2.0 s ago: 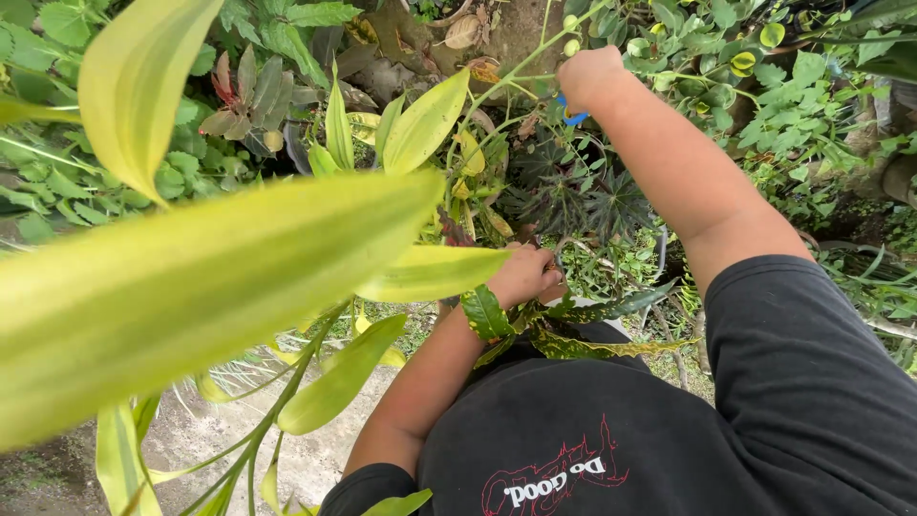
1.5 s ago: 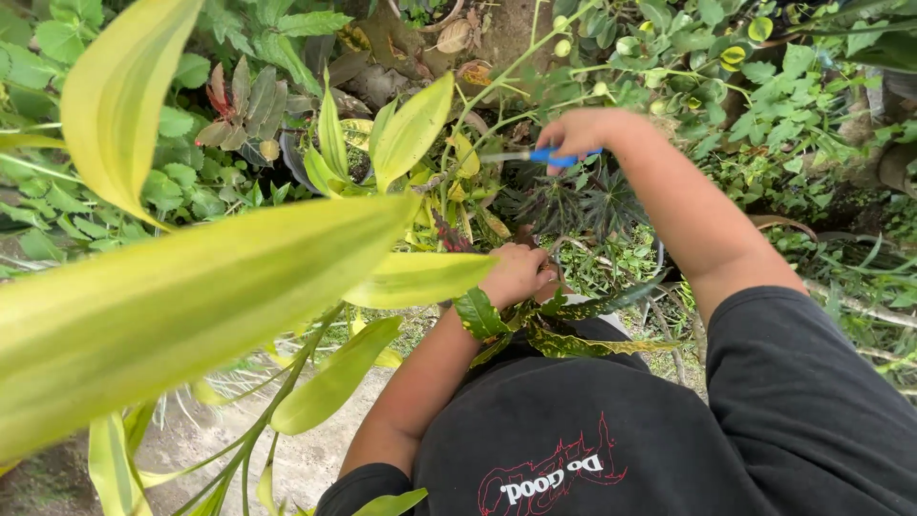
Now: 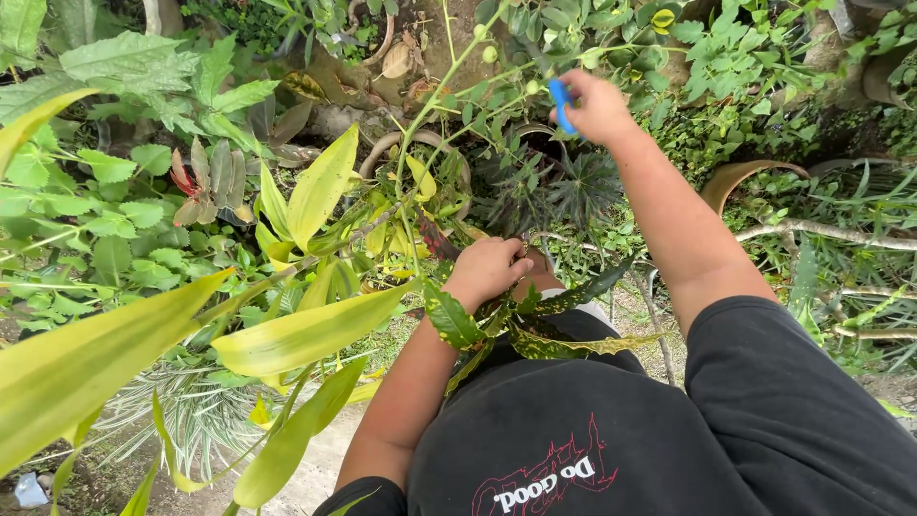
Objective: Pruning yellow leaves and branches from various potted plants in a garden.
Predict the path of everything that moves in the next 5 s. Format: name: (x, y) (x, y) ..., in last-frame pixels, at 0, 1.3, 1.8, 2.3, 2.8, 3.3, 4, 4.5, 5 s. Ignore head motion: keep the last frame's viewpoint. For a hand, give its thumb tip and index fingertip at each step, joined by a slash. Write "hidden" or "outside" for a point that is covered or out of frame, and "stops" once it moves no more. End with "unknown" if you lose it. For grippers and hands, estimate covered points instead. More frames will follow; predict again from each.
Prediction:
blue-handled scissors: (557, 95) (597, 167) (619, 151) (618, 144) (614, 142) (611, 165) (483, 205) (473, 197) (486, 193)
speckled croton branch: (504, 315) (500, 324) (497, 339) (494, 346) (496, 346) (495, 340) (494, 357) stops
left hand: (530, 265)/(515, 260) (524, 268)/(514, 262) (517, 292)/(506, 282) (520, 284)/(508, 277) (521, 283)/(510, 277) (517, 286)/(508, 277) (509, 293)/(499, 288) stops
right hand: (549, 118)/(559, 85) (586, 176)/(592, 161) (605, 153)/(614, 147) (607, 145)/(619, 138) (615, 150)/(622, 138) (599, 170)/(606, 159) (491, 215)/(490, 193) (462, 200)/(461, 189) (492, 195)/(492, 175)

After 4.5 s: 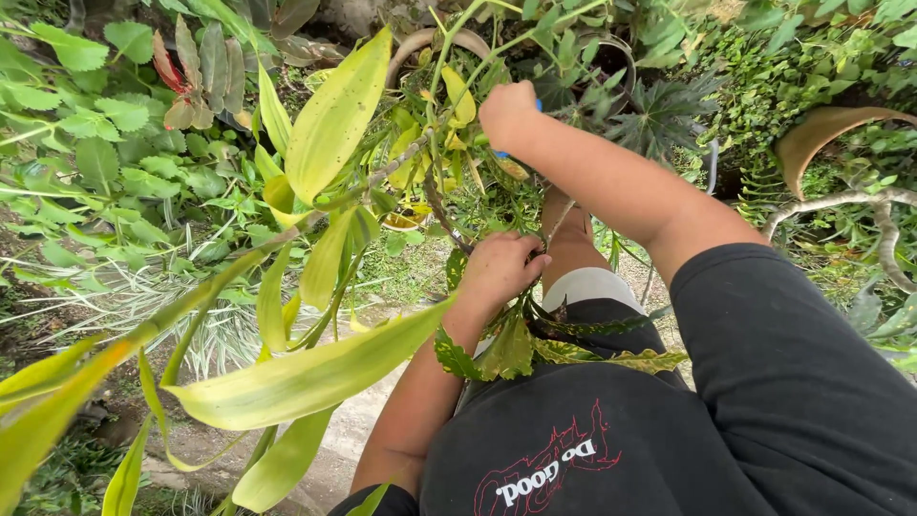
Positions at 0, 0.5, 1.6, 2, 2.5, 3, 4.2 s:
blue-handled scissors: (516, 132) (532, 127) (564, 106) (526, 103) (531, 138) (515, 130) (521, 128)
speckled croton branch: (519, 327) (515, 327) (508, 340) (510, 342) (516, 328) (510, 330) (523, 345)
left hand: (549, 261)/(536, 253) (547, 260)/(533, 252) (542, 252)/(531, 243) (542, 251)/(533, 242) (550, 238)/(545, 225) (547, 237)/(540, 225) (506, 140)/(477, 108)
right hand: (502, 134)/(501, 119) (540, 132)/(543, 104) (536, 123)/(533, 107) (547, 121)/(543, 107) (539, 139)/(553, 123) (512, 140)/(520, 135) (511, 135)/(519, 130)

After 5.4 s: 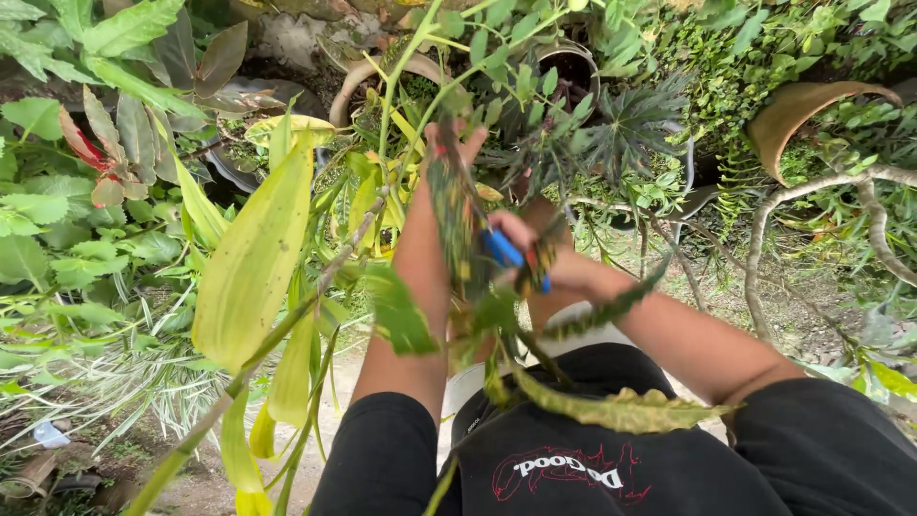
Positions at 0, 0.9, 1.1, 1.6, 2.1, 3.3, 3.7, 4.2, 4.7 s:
blue-handled scissors: (502, 248) (544, 183) (539, 182) (528, 184) (510, 192) (531, 205) (559, 222) (533, 205) (593, 208)
left hand: (479, 137)/(459, 125) (461, 160)/(443, 131) (462, 166)/(441, 137) (469, 172)/(441, 144) (471, 188)/(423, 163) (445, 169)/(431, 155) (435, 166)/(427, 153) stops
right hand: (496, 250)/(484, 231) (536, 210)/(542, 178) (538, 210)/(543, 177) (521, 214)/(532, 187) (508, 219)/(512, 191) (520, 234)/(532, 211) (554, 253)/(562, 234) (530, 235)/(531, 209) (582, 246)/(583, 210)

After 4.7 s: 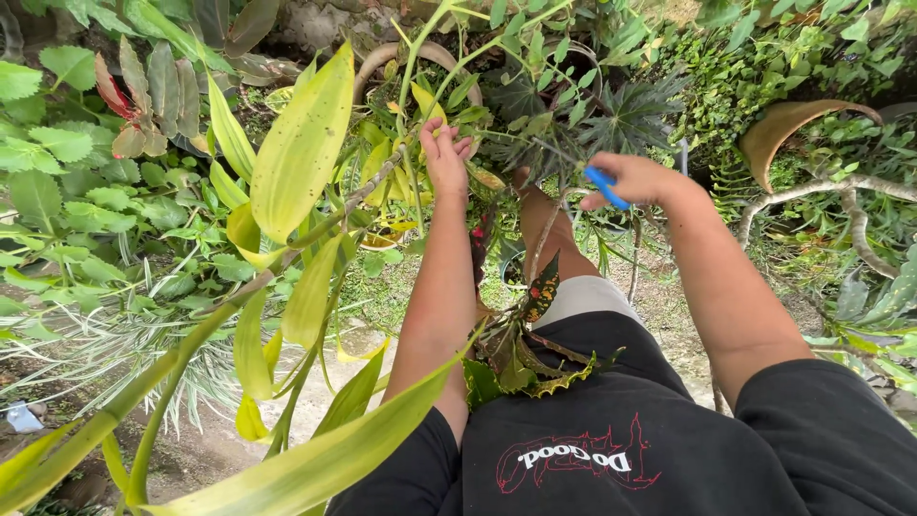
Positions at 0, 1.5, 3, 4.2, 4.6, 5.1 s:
blue-handled scissors: (593, 176) (457, 148) (629, 190) (545, 362) (539, 373) (432, 422)
left hand: (443, 125)/(441, 118) (448, 152)/(452, 149) (339, 295)/(355, 237) (378, 330)/(383, 314) (366, 344)/(369, 330) (360, 379)/(364, 368)
right hand: (581, 210)/(584, 181) (463, 173)/(469, 141) (635, 187)/(618, 184) (534, 363)/(543, 341) (523, 381)/(531, 351) (426, 437)/(425, 406)

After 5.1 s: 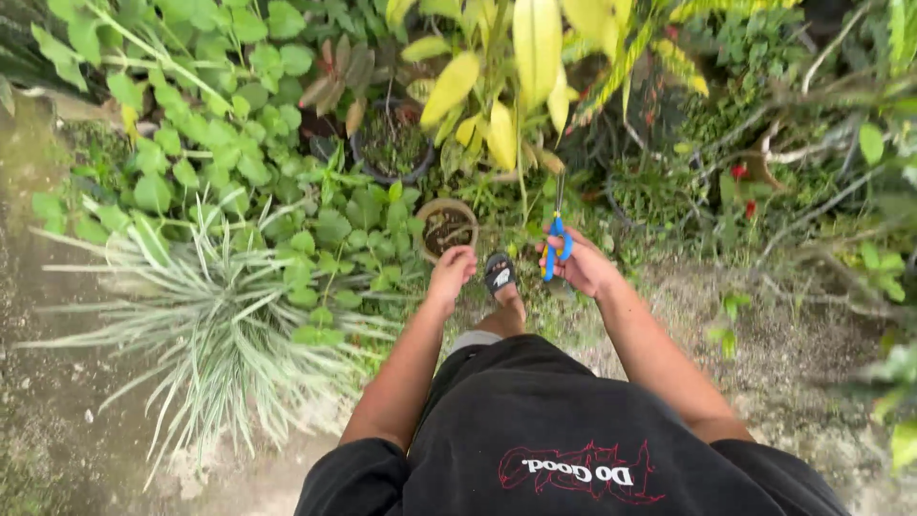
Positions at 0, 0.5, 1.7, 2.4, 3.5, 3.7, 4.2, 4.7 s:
blue-handled scissors: (557, 234) (539, 310) (422, 55) outside outside outside outside outside
left hand: (469, 256)/(472, 251) (443, 321)/(448, 327) (354, 83)/(365, 78) outside outside outside outside outside
right hand: (554, 241)/(546, 230) (535, 320)/(527, 300) (420, 103)/(411, 48) outside outside outside outside outside

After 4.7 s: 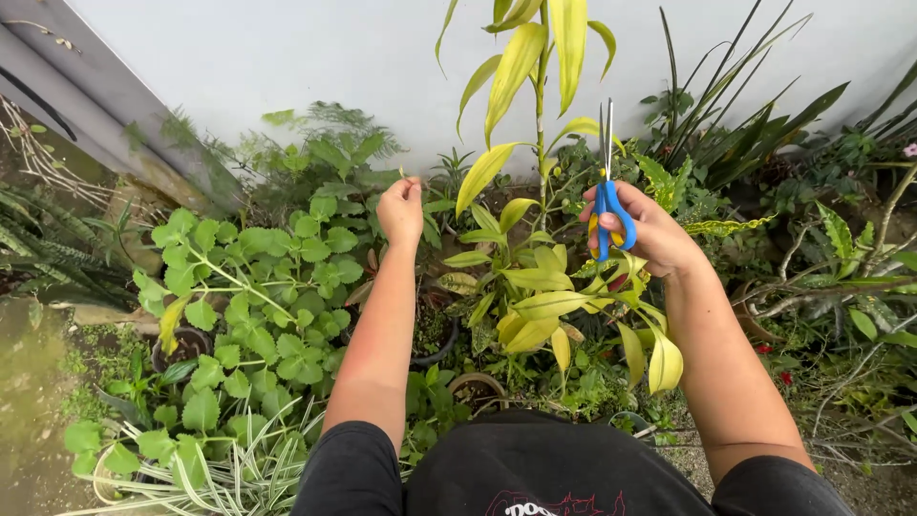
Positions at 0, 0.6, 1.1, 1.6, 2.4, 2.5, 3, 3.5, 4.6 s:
blue-handled scissors: (608, 198) (615, 217) (411, 360) outside outside outside outside outside outside
left hand: (420, 186)/(409, 174) (435, 261)/(434, 259) (393, 363)/(390, 351) (347, 490)/(345, 482) outside outside outside outside outside
right hand: (603, 218)/(591, 194) (601, 241)/(598, 217) (418, 386)/(405, 365) outside outside outside outside outside outside

